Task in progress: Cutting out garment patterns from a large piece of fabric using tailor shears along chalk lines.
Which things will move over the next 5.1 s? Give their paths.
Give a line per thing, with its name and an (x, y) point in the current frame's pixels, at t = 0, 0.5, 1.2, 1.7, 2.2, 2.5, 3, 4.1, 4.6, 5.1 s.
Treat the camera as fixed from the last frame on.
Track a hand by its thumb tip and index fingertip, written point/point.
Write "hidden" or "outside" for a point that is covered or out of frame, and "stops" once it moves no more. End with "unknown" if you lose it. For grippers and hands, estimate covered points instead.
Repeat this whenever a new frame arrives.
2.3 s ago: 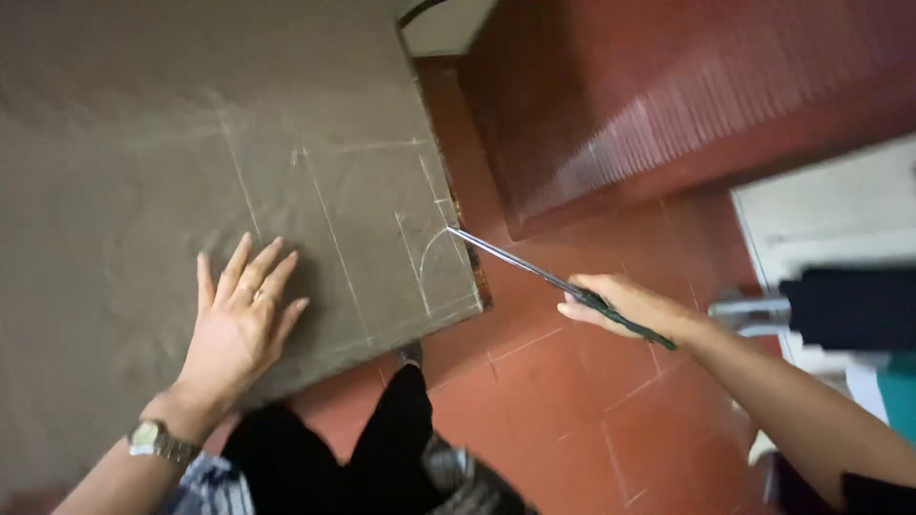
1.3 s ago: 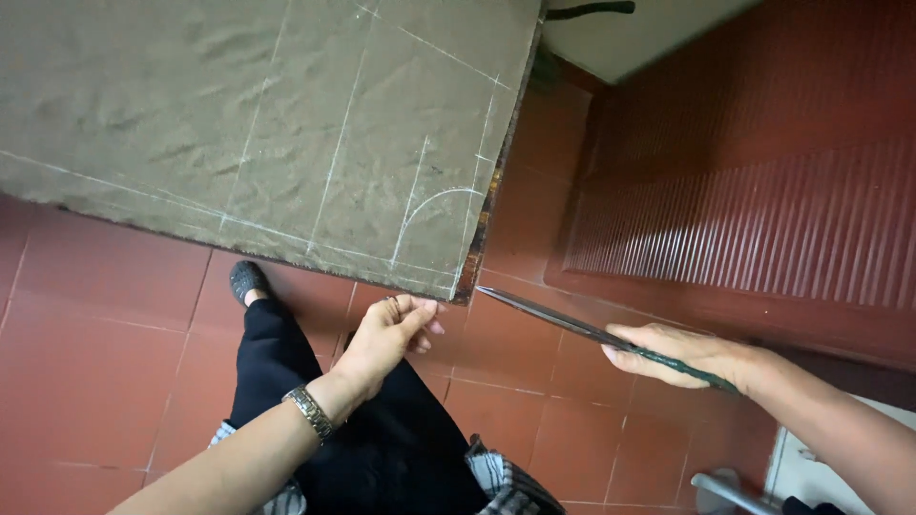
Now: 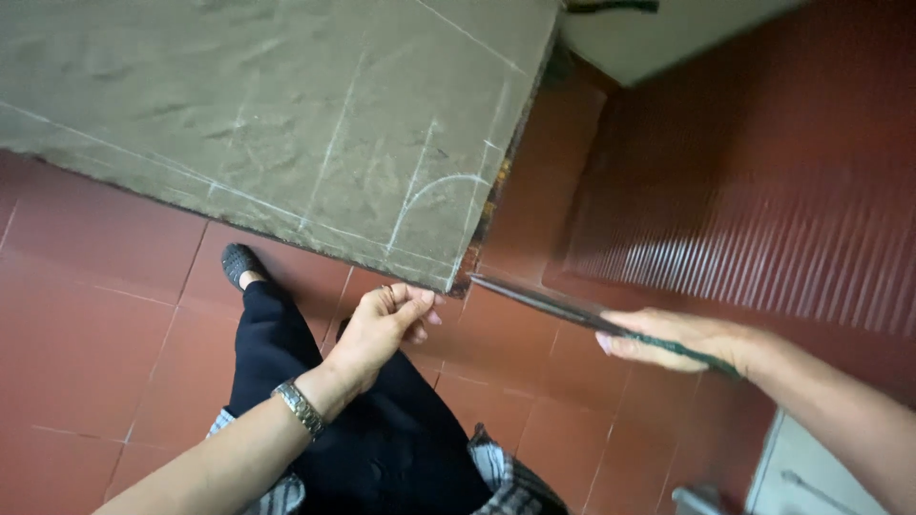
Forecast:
green-handled tailor shears: (601, 325) (575, 310) (559, 305) (554, 306) (552, 308) (548, 311) (527, 296) (517, 298) (493, 292) (481, 294)
narrow olive fabric strip: hidden hidden hidden hidden hidden (430, 284) (414, 275) (411, 281) (406, 281) (380, 276)
left hand: (431, 295)/(439, 307) (431, 288)/(445, 300) (437, 286)/(441, 298) (434, 286)/(437, 298) (432, 286)/(436, 298) (423, 289)/(429, 296) (397, 273)/(401, 278) (395, 276)/(400, 288) (396, 283)/(402, 282) (336, 270)/(335, 277)
right hand: (604, 341)/(605, 354) (575, 326)/(589, 340) (564, 319)/(566, 328) (559, 321)/(568, 331) (558, 323)/(582, 336) (556, 335)/(578, 339) (528, 313)/(550, 324) (516, 320)/(538, 327) (487, 307)/(515, 321) (480, 317)/(515, 321)

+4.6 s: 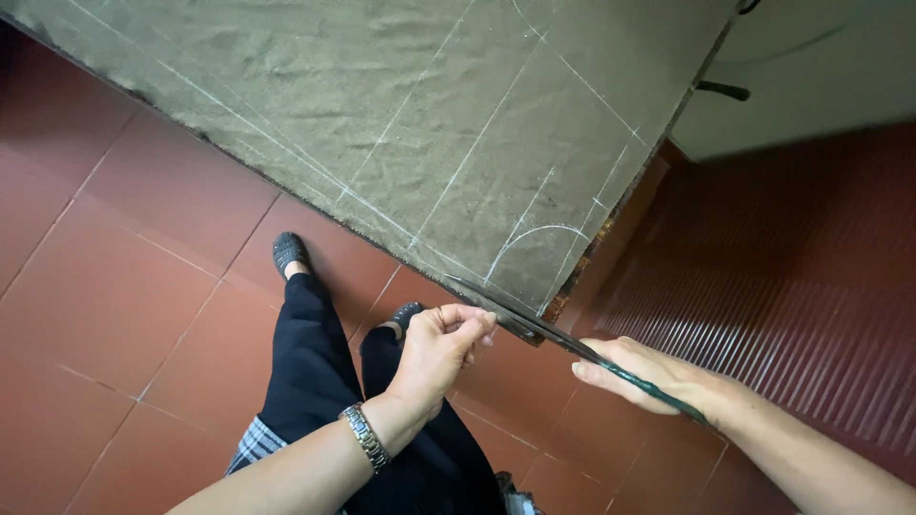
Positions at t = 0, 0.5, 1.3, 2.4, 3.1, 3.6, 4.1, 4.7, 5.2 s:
green-handled tailor shears: (580, 349) (574, 351) (554, 336) (526, 326) (513, 320) (500, 309) (497, 312) (470, 295) (468, 293)
narrow olive fabric strip: (501, 320) (484, 312) (439, 284) (422, 281) (364, 245) (358, 236) (333, 231) (316, 209) (307, 208)
left hand: (493, 321)/(496, 321) (443, 296)/(438, 302) (425, 276)/(431, 282) (423, 286)/(429, 289) (338, 203)/(356, 252) (332, 215)/(345, 247) (305, 192)/(320, 231) (297, 194)/(303, 222) (295, 195)/(297, 218)
right hand: (573, 364)/(596, 384) (571, 375)/(603, 386) (544, 355)/(584, 362) (517, 342)/(558, 362) (505, 335)/(544, 354) (492, 322)/(533, 348) (488, 329)/(533, 351) (458, 311)/(504, 332) (456, 311)/(503, 335)

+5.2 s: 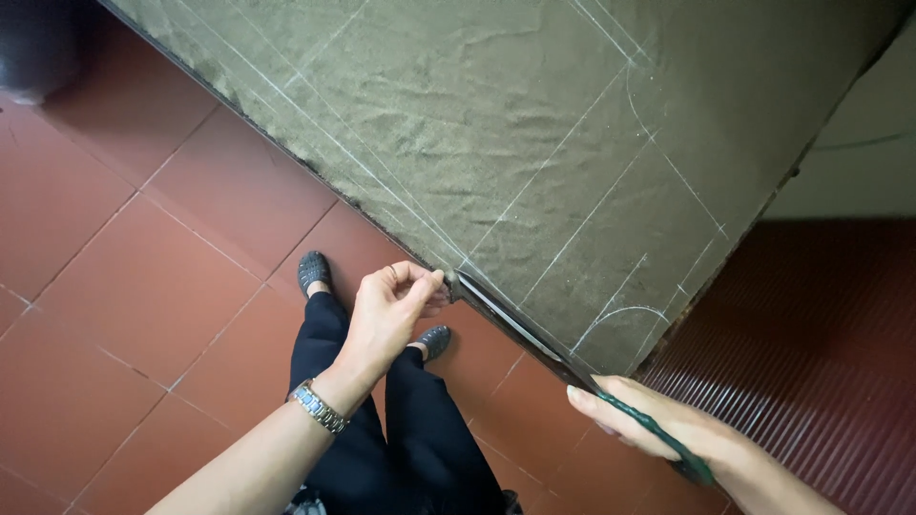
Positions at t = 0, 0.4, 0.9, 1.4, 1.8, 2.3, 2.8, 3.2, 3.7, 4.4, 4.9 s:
green-handled tailor shears: (580, 376) (559, 357) (552, 355) (524, 329) (524, 327) (498, 306) (490, 307) (497, 309) (480, 299) (473, 290) (467, 288)
left hand: (441, 272)/(439, 292) (454, 292)/(450, 305) (456, 297)/(449, 307) (458, 295)/(445, 310) (454, 297)/(441, 310) (449, 295)/(441, 308) (451, 293)/(442, 305) (448, 295)/(440, 305) stops
right hand: (570, 393)/(611, 421) (546, 374)/(588, 391) (550, 377)/(564, 399) (511, 341)/(539, 373) (508, 345)/(553, 362) (487, 319)/(524, 342) (473, 318)/(526, 344) (486, 320)/(525, 349) (470, 316)/(491, 339) (462, 303)/(492, 329) (451, 297)/(482, 324)

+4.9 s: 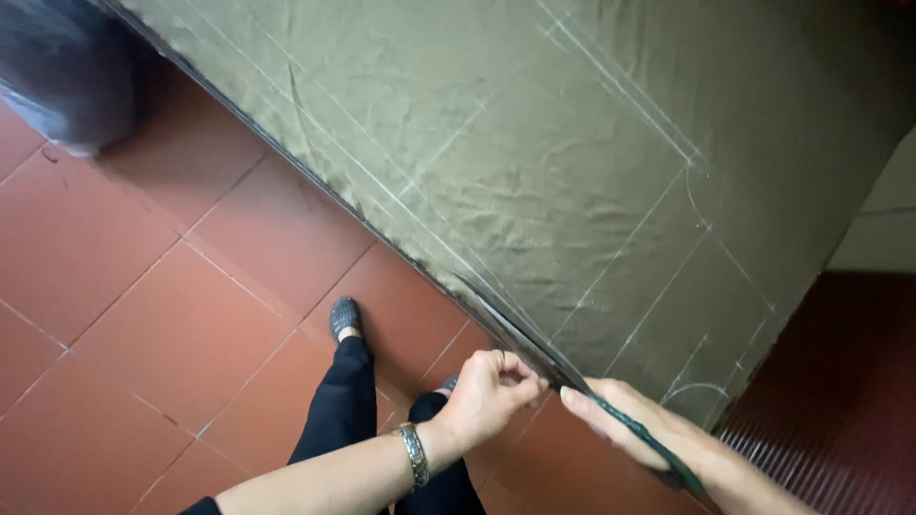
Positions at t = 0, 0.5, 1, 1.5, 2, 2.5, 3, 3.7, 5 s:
green-handled tailor shears: (575, 382) (569, 365) (550, 351) (534, 335) (517, 321) (515, 320) (498, 303) (479, 286) (450, 261)
narrow olive fabric strip: (535, 370) (532, 363) (525, 362) (522, 361) (514, 358) (395, 249) (381, 243) (376, 237) (330, 195)
left hand: (546, 378)/(537, 390) (544, 382)/(534, 393) (529, 385)/(534, 391) (530, 383)/(538, 388) (527, 385)/(529, 390) (372, 243)/(356, 254) (377, 215)/(354, 238) (374, 217)/(355, 235) (321, 167)/(311, 194)
right hand: (563, 392)/(590, 416) (563, 379)/(591, 404) (537, 363)/(567, 387) (523, 343)/(553, 377) (500, 334)/(547, 364) (506, 331)/(536, 364) (486, 316)/(527, 347) (459, 298)/(460, 347) (440, 275)/(466, 310)

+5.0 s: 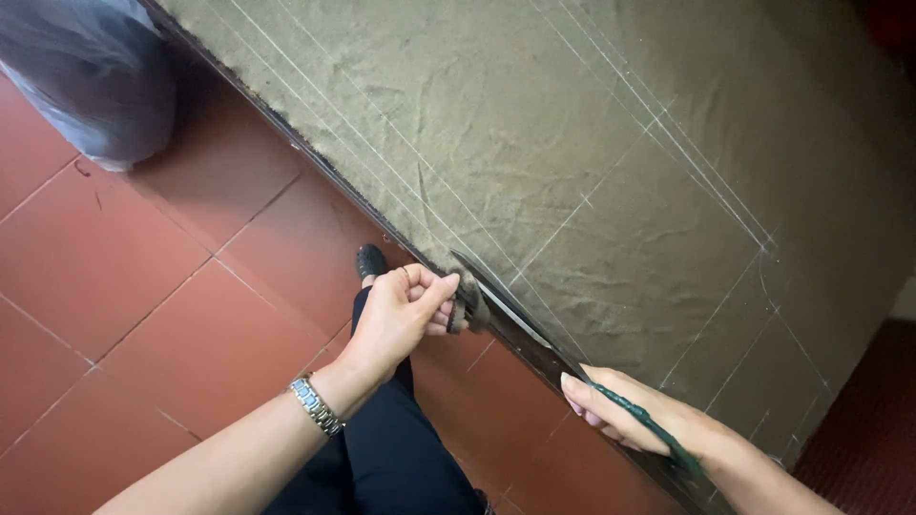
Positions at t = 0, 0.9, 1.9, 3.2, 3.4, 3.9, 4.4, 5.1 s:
green-handled tailor shears: (571, 366) (570, 367) (570, 358) (527, 318) (518, 309) (519, 307) (507, 294) (492, 276)
narrow olive fabric strip: (464, 302) (453, 284) (449, 277) (420, 256) (417, 253) (395, 229) (388, 219) (380, 210)
left hand: (456, 276)/(445, 299) (441, 264)/(437, 292) (443, 258)/(435, 287) (410, 233)/(408, 265) (409, 232)/(404, 265) (385, 205)/(381, 239) (381, 203)/(371, 230) (369, 187)/(364, 218)
right hand: (566, 383)/(588, 415) (569, 375)/(586, 411) (564, 371)/(587, 404) (517, 330)/(558, 359) (512, 336)/(558, 359) (510, 319)/(543, 354) (496, 303)/(528, 342) (469, 289)/(517, 301)

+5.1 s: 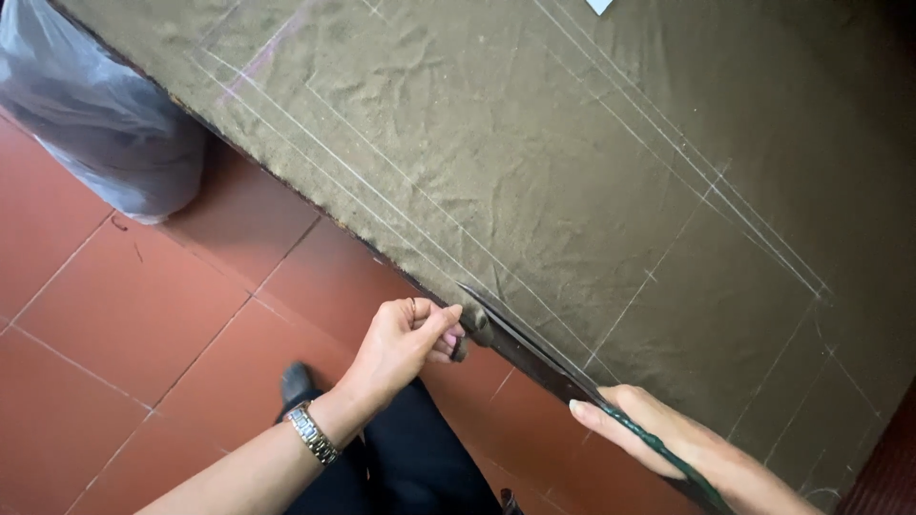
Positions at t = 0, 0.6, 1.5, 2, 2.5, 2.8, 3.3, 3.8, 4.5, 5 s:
green-handled tailor shears: (587, 391) (572, 376) (546, 351) (545, 353) (522, 331) (507, 318) (511, 318) (480, 306) (450, 276) (408, 242)
narrow olive fabric strip: (471, 328) (452, 311) (420, 283) (397, 266) (382, 248) (382, 251) (355, 236) (346, 231) (328, 212) (293, 191)
left hand: (458, 306)/(456, 336) (439, 287)/(439, 320) (407, 266)/(415, 301) (381, 236)/(391, 283) (355, 221)/(370, 267) (354, 221)/(370, 265) (320, 182)/(352, 255) (316, 188)/(345, 250) (290, 170)/(325, 232) (245, 135)/(291, 209)
right hand: (567, 405)/(614, 416) (561, 390)/(555, 397) (533, 364)/(574, 389) (526, 363)/(578, 394) (511, 343)/(538, 372) (481, 330)/(517, 360) (503, 325)/(519, 366) (459, 311)/(505, 339) (447, 289)/(457, 327) (412, 323)/(390, 254)

